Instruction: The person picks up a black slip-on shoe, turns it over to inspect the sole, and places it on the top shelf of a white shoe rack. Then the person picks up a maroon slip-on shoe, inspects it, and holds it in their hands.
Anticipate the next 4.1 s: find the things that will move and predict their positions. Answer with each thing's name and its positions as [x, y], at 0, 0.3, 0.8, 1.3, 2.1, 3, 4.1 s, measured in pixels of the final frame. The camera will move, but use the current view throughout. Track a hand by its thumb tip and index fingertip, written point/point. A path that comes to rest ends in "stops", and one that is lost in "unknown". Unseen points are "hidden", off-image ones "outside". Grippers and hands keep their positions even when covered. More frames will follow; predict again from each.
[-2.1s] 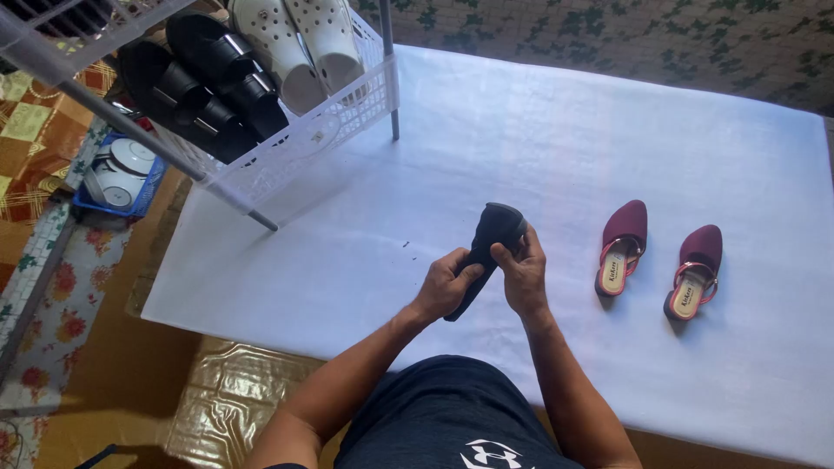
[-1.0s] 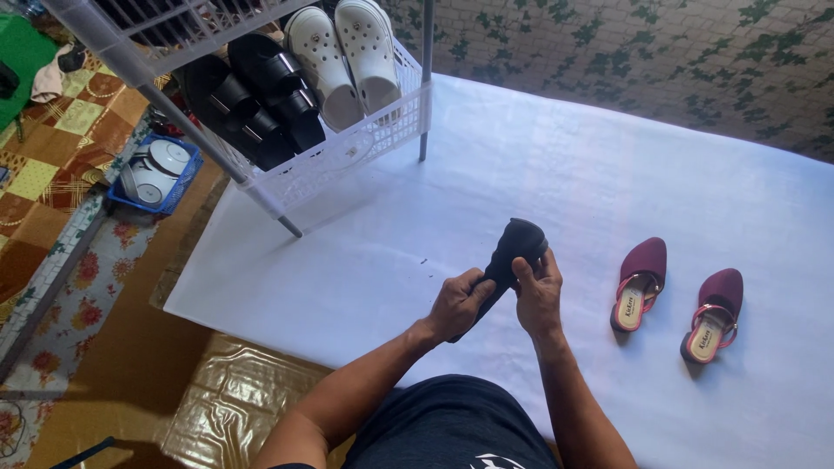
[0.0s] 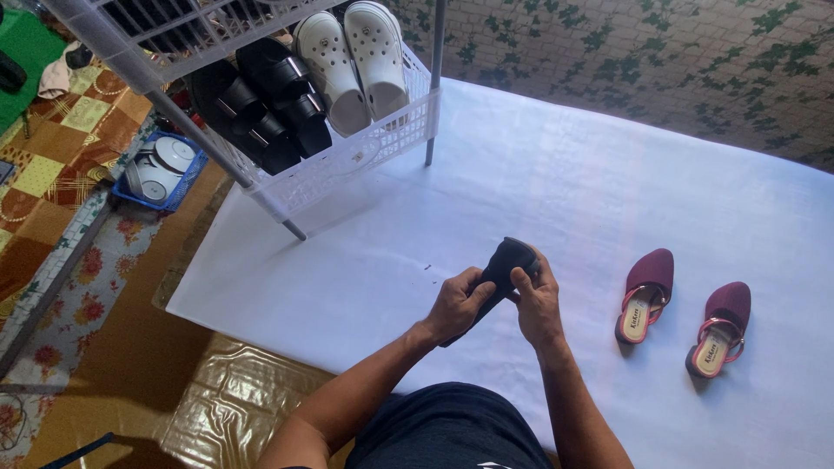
black fabric slip-on shoe: [495, 279] [486, 284] [498, 264] [513, 261] [538, 241] [525, 247] [509, 263]
left hand: [493, 279]/[493, 291] [491, 268]/[495, 279] [496, 253]/[497, 261] [508, 241]/[517, 258] [523, 289]/[532, 278] [517, 264]/[523, 260] [520, 284]/[527, 263]
right hand: [514, 265]/[519, 243] [502, 276]/[514, 245] [502, 269]/[527, 230] [497, 287]/[531, 233] [540, 264]/[545, 235] [501, 296]/[538, 245] [590, 281]/[534, 256]

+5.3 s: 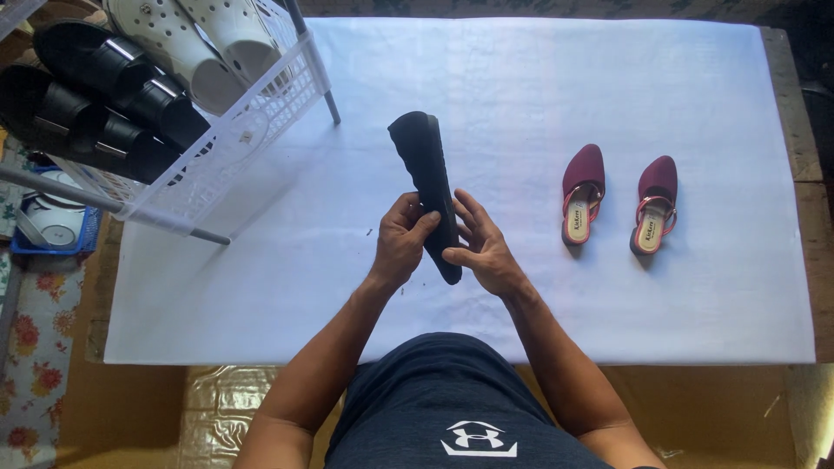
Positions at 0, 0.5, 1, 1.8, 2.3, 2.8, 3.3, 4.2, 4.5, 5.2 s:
black fabric slip-on shoe: [429, 191] [430, 197] [437, 203] [442, 211] [441, 228] [434, 242] [424, 232] [415, 236] [416, 225] [453, 198]
left hand: [439, 211]/[442, 200] [433, 207]/[436, 205] [440, 211]/[444, 210] [422, 192]/[433, 195] [422, 180]/[430, 186] [395, 177]/[406, 189] [403, 179]/[405, 188] [407, 169]/[409, 180] [401, 168]/[401, 176] [439, 224]/[441, 229]
right hand: [441, 259]/[456, 191] [436, 265]/[451, 196] [447, 236]/[451, 186] [438, 233]/[455, 184] [431, 235]/[448, 189] [460, 212]/[440, 206] [441, 220]/[440, 207] [431, 223]/[429, 221] [443, 217]/[437, 202] [490, 183]/[475, 174]

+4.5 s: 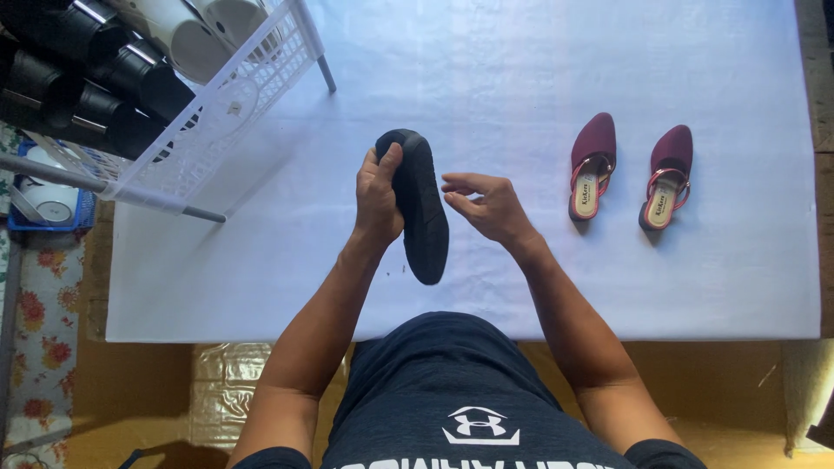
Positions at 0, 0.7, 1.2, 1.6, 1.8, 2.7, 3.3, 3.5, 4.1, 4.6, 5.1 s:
black fabric slip-on shoe: [418, 205] [457, 175] [428, 178] [422, 189] [425, 187] [413, 180] [406, 194] [401, 196] [401, 196] [400, 185] [408, 182]
left hand: [402, 143]/[401, 151] [442, 202]/[444, 207] [439, 220]/[437, 179] [407, 192]/[403, 143] [402, 174]/[379, 125] [420, 157]/[367, 116] [389, 144]/[372, 127] [384, 143]/[369, 130] [387, 152]/[352, 134] [383, 171]/[337, 134] [383, 179]/[354, 128]
right hand: [447, 195]/[440, 178] [497, 158]/[481, 148] [476, 210]/[458, 178] [455, 235]/[458, 178] [456, 236]/[463, 175] [427, 229]/[440, 182] [413, 235]/[428, 196] [408, 237]/[419, 197] [434, 209]/[414, 213] [414, 222]/[412, 194] [440, 189]/[425, 195]

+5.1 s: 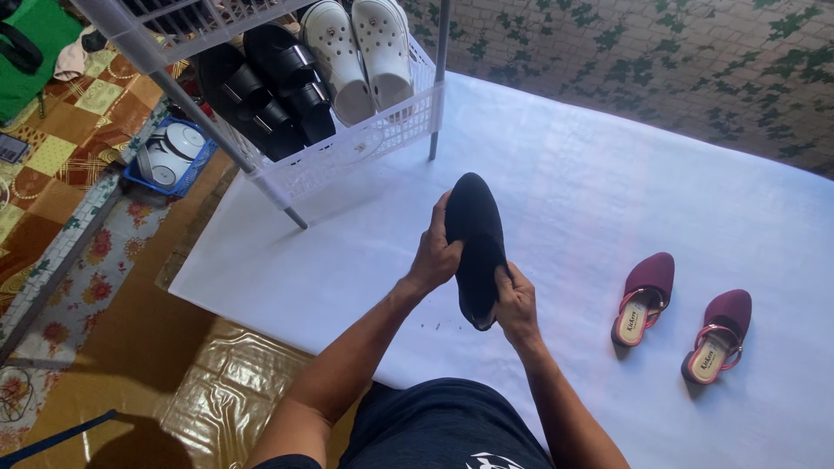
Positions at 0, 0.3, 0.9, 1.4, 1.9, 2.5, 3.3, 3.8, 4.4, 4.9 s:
black fabric slip-on shoe: [477, 249] [480, 250] [479, 255] [479, 262] [481, 264] [486, 267] [458, 245] [381, 158] outside outside
left hand: [460, 239]/[452, 192] [461, 232]/[462, 183] [469, 248]/[463, 198] [463, 255]/[465, 202] [469, 266]/[455, 206] [470, 270]/[469, 210] [455, 217]/[475, 197] [348, 102]/[371, 115] outside outside
right hand: [501, 264]/[485, 266] [505, 265]/[494, 268] [490, 257]/[493, 241] [500, 236]/[501, 216] [508, 235]/[501, 215] [518, 239]/[495, 223] [480, 223]/[478, 192] [412, 193]/[423, 146] [422, 27]/[425, 30] outside

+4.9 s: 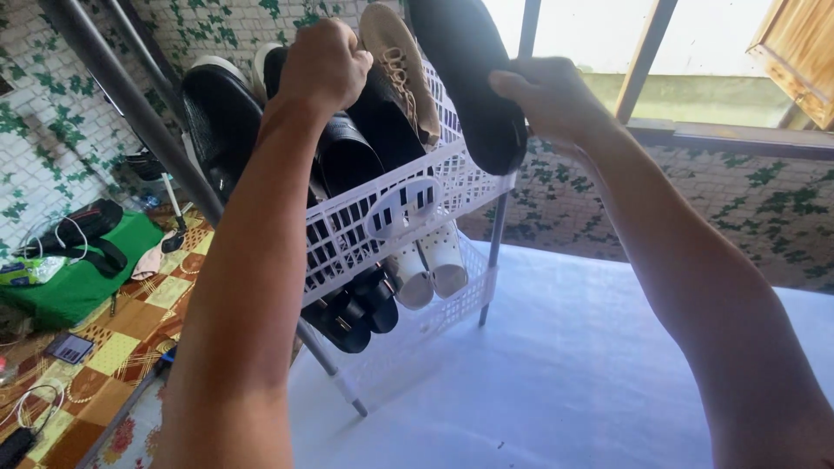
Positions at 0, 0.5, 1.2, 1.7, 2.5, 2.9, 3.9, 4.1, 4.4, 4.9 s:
black fabric slip-on shoe: [469, 68] [429, 49] [419, 85] [421, 93] [424, 98] stops
left hand: [368, 55]/[359, 71] [366, 71]/[352, 53] [374, 86]/[355, 74] [389, 106]/[362, 77] [389, 107]/[362, 84] [392, 89]/[359, 70] [404, 76]/[379, 63] [381, 54]/[363, 62] [396, 60]/[396, 39] [400, 70]/[401, 40]
right hand: [493, 77]/[497, 96] [442, 60]/[458, 37] [461, 113]/[459, 101] [450, 126]/[453, 128] [450, 125]/[458, 122] [460, 126]/[461, 122] [450, 133]/[448, 125] [449, 134]/[447, 127] [459, 127]/[454, 115] [454, 119]/[452, 95]

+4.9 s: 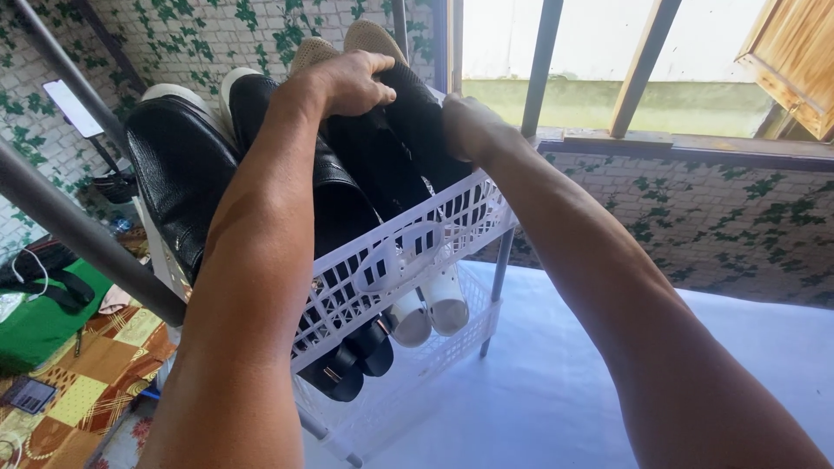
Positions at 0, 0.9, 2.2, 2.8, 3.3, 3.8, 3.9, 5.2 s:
black fabric slip-on shoe: [422, 128] [426, 133] [416, 110] [415, 105] [410, 112] [405, 112] stops
left hand: [393, 93]/[393, 58] [404, 100]/[409, 68] [401, 89]/[405, 56] [374, 88]/[349, 67] [362, 83]/[347, 76] [344, 61]/[336, 51] [360, 79]/[343, 77] [165, 132]/[160, 129]
right hand: [455, 145]/[451, 118] [446, 172]/[449, 170] [414, 165]/[417, 151] [415, 152]/[415, 151] [409, 167]/[416, 149] [397, 157]/[421, 160] [400, 157]/[423, 159] [334, 187]/[353, 199]

